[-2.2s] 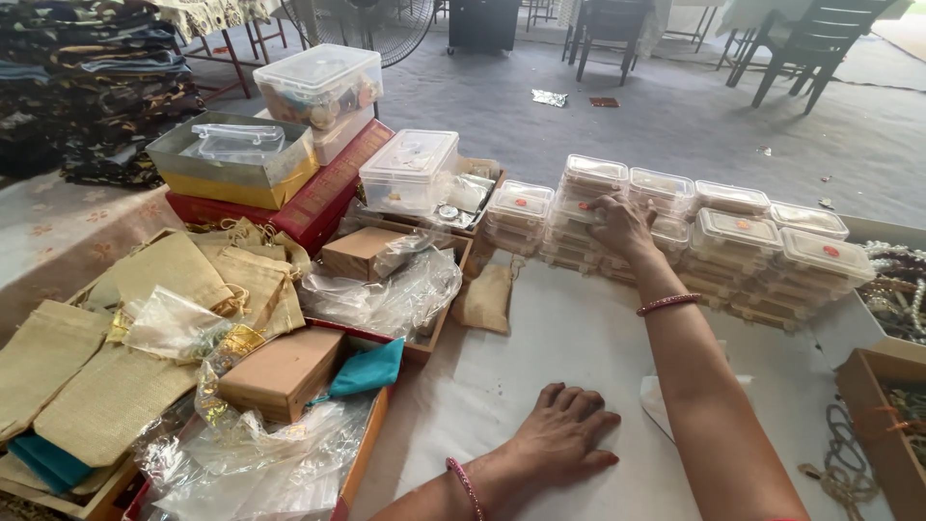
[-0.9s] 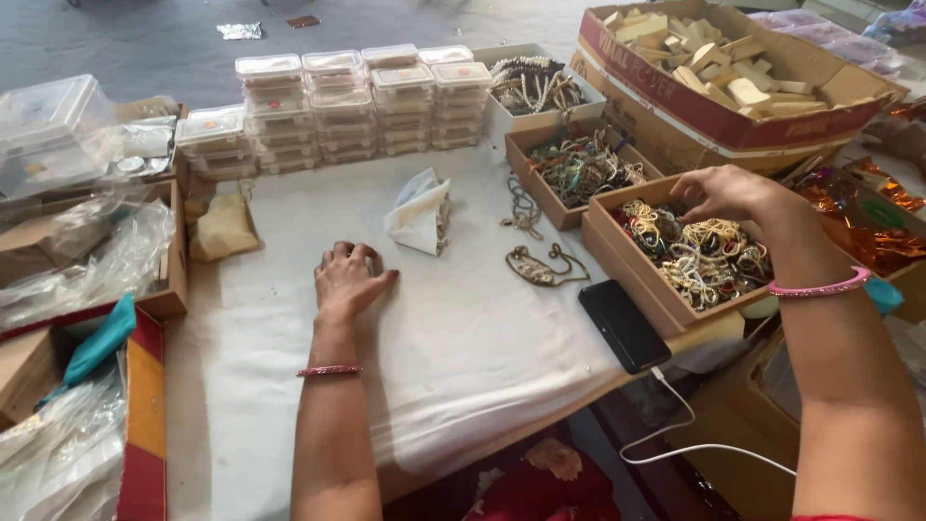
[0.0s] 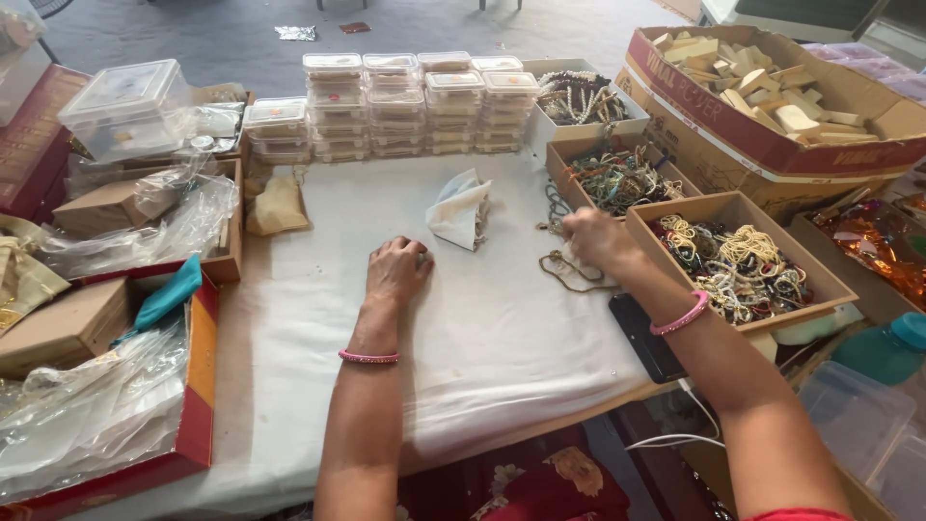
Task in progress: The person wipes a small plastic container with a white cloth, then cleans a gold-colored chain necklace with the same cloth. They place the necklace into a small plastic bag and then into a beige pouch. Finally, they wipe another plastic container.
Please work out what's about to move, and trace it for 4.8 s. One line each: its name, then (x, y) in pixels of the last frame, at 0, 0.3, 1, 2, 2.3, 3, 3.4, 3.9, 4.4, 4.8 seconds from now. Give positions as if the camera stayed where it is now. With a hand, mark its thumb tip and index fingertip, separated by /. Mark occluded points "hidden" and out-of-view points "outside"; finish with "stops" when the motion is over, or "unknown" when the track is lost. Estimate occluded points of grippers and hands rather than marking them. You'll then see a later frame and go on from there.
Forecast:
white cloth: (460, 211) (460, 211) (460, 211) (493, 204) (500, 201) (430, 225) (504, 196) (448, 228) (399, 204) (460, 198)
gold chain necklace: (573, 275) (573, 275) (559, 249) (453, 260) (458, 260) (454, 250) (451, 244) (417, 247) (469, 228) (430, 241)
ornate beaded bracelet: (570, 249) (592, 195) (562, 230) stops
left hand: (431, 263)/(424, 250) (430, 263)/(423, 251) (427, 258)/(420, 247) (419, 262)/(415, 256) (434, 257)/(437, 247) (441, 273)/(435, 262) (417, 269)/(409, 257) (390, 252)/(380, 233) (396, 251)/(381, 236) (400, 253)/(384, 237)
right hand: (573, 241)/(570, 238) (596, 167)/(589, 152) (549, 218)/(550, 208) (481, 223)/(506, 216) (458, 239)/(459, 214) (449, 254)/(445, 243) (497, 224)/(504, 216) (446, 246)/(440, 231) (414, 259)/(408, 228) (461, 229)/(461, 212)

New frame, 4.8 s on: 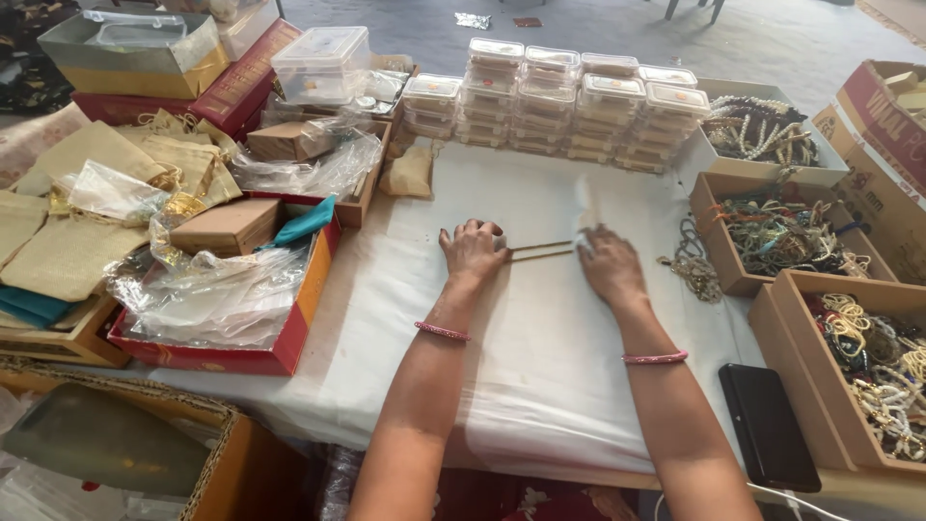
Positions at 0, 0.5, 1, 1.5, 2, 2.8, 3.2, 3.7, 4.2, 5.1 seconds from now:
white cloth: (586, 214) (507, 236) (619, 215) (581, 214) (523, 221) (507, 222) (616, 211) (551, 215) (548, 199) (543, 222)
gold chain necklace: (541, 250) (588, 250) (563, 252) (548, 248) (604, 246) (592, 247) (569, 246) (558, 245) (564, 247) (613, 241)
left hand: (510, 254)/(499, 234) (511, 260)/(496, 235) (522, 261)/(498, 226) (517, 259)/(496, 227) (517, 250)/(495, 224) (516, 249)/(494, 222) (517, 248)/(498, 223) (519, 249)/(508, 233) (523, 245)/(514, 230) (530, 246)/(530, 240)
right hand: (578, 246)/(583, 229) (518, 270)/(523, 248) (614, 242)/(617, 235) (579, 242)/(584, 228) (529, 246)/(536, 234) (536, 252)/(522, 236) (633, 239)/(624, 230) (564, 247)/(551, 238) (570, 234)/(555, 219) (574, 246)/(549, 231)

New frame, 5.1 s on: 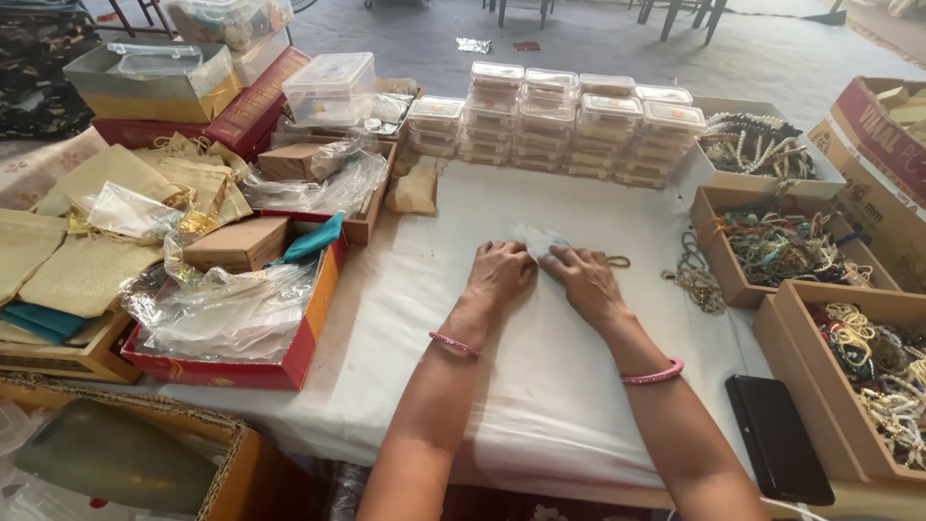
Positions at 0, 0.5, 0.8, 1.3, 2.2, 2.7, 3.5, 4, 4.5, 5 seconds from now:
white cloth: (543, 242) (585, 232) (534, 249) (596, 238) (535, 248) (608, 244) (615, 239) (561, 248) (590, 228) (591, 244)
gold chain necklace: (613, 260) (566, 266) (606, 264) (565, 277) (553, 282) (560, 275) (559, 267) (533, 258) (558, 268) (560, 264)
left hand: (530, 266)/(530, 259) (527, 263)/(521, 256) (524, 266)/(521, 261) (521, 267)/(520, 258) (536, 285)/(532, 276) (498, 256)/(498, 256) (494, 252)/(492, 254) (505, 257)/(499, 262) (503, 251)/(501, 248) (505, 258)/(506, 265)
right hand: (573, 266)/(549, 251) (612, 250)/(598, 238) (557, 276)/(543, 269) (618, 251)/(611, 246) (580, 265)/(562, 254) (627, 264)/(620, 262) (628, 266)/(618, 253) (586, 266)/(563, 255) (623, 258)/(598, 235) (615, 263)/(594, 254)

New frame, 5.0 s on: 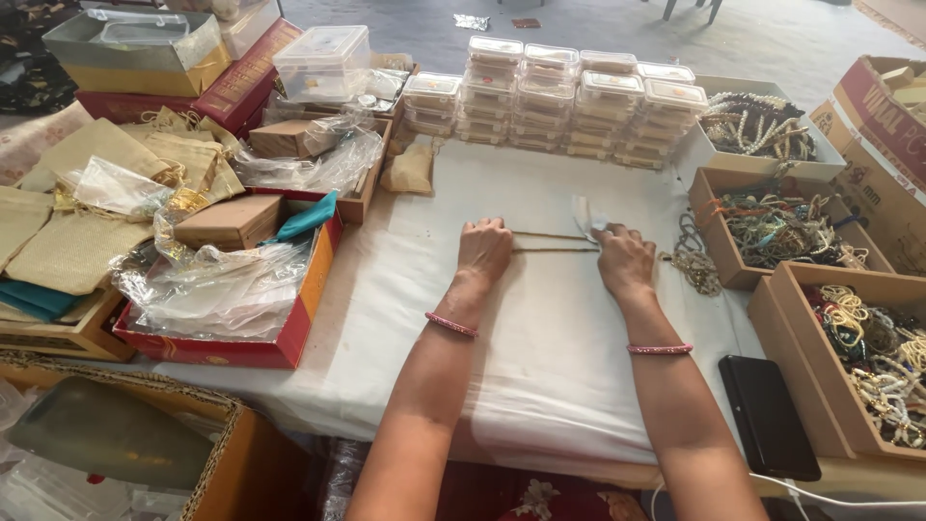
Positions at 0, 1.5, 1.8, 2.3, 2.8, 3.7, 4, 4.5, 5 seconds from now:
white cloth: (587, 221) (514, 220) (567, 215) (550, 184) (539, 210) (560, 210) (593, 219) (567, 211) (537, 200)
gold chain necklace: (556, 242) (587, 244) (537, 230) (535, 232) (527, 229) (539, 233) (540, 235) (543, 237) (536, 232)
left hand: (501, 235)/(501, 242) (513, 247)/(506, 224) (513, 246)/(503, 218) (518, 247)/(510, 226) (516, 247)/(507, 224) (508, 240)/(514, 240) (477, 222)/(480, 221) (514, 247)/(518, 248) (518, 244)/(525, 238)
right hand: (611, 240)/(590, 231) (514, 261)/(524, 225) (562, 241)/(579, 217) (562, 225)/(575, 189) (539, 239)/(567, 212) (549, 240)/(563, 217) (592, 230)/(603, 234) (582, 239)/(567, 234) (551, 241)/(539, 221)

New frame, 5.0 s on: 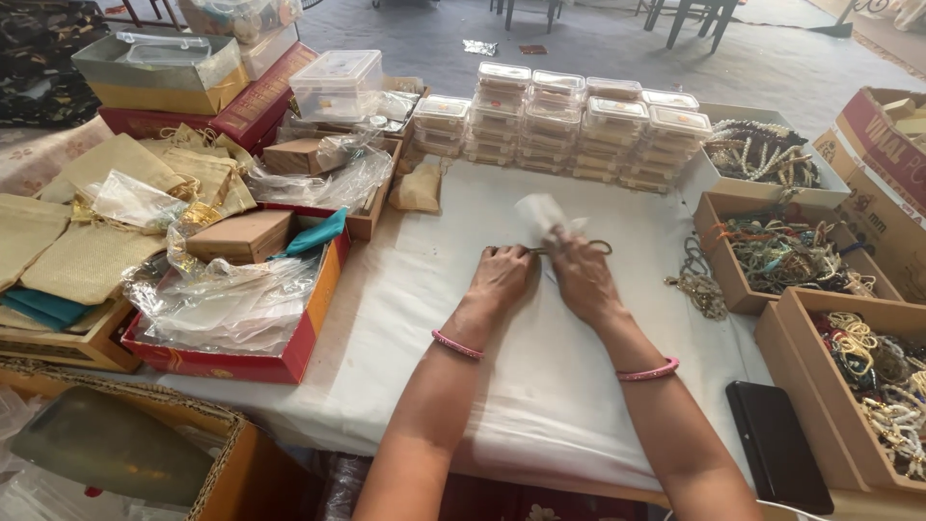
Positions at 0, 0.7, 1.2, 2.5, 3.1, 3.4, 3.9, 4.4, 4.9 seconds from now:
white cloth: (546, 219) (530, 231) (637, 250) (567, 232) (539, 222) (554, 250) (549, 225) (614, 246) (534, 244)
gold chain necklace: (544, 250) (541, 253) (578, 258) (547, 259) (539, 264) (547, 264) (543, 266) (566, 264) (609, 269)
left hand: (526, 262)/(532, 256) (525, 262)/(528, 260) (530, 272)/(531, 267) (512, 261)/(520, 258) (525, 266)/(525, 265) (521, 264)/(516, 266) (512, 260)/(508, 258) stops
right hand: (559, 259)/(547, 239) (559, 266)/(542, 249) (632, 261)/(639, 266) (554, 264)/(569, 238) (570, 253)/(563, 222) (581, 263)/(559, 250) (586, 259)/(559, 235) (634, 262)/(622, 255) (539, 277)/(543, 249)

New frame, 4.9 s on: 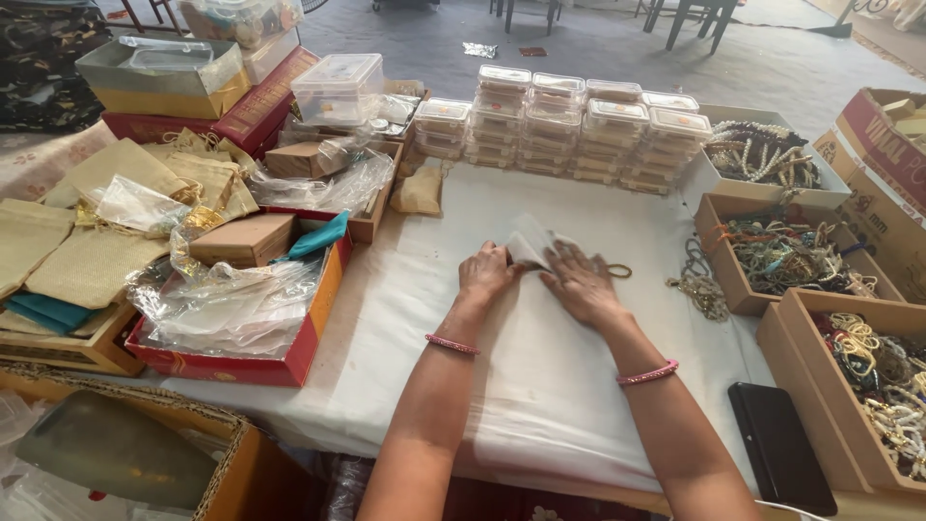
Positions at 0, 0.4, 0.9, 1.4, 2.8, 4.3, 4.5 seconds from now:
white cloth: (535, 245) (626, 234) (535, 252) (656, 259) stops
gold chain necklace: (611, 269) (560, 261) (560, 261) (559, 261) (542, 257) (552, 267) (548, 246)
left hand: (526, 267)/(506, 257) (500, 247)/(490, 242) (487, 250)/(488, 244) (505, 247)/(504, 246) (540, 231)/(552, 237) (552, 251)/(557, 258) (549, 248)/(554, 241)
right hand: (541, 277)/(544, 249) (628, 261)/(642, 243) (559, 271)/(538, 262) (607, 255)/(620, 239) (558, 255)/(569, 252) (554, 260)/(563, 260) (543, 271)/(554, 265)

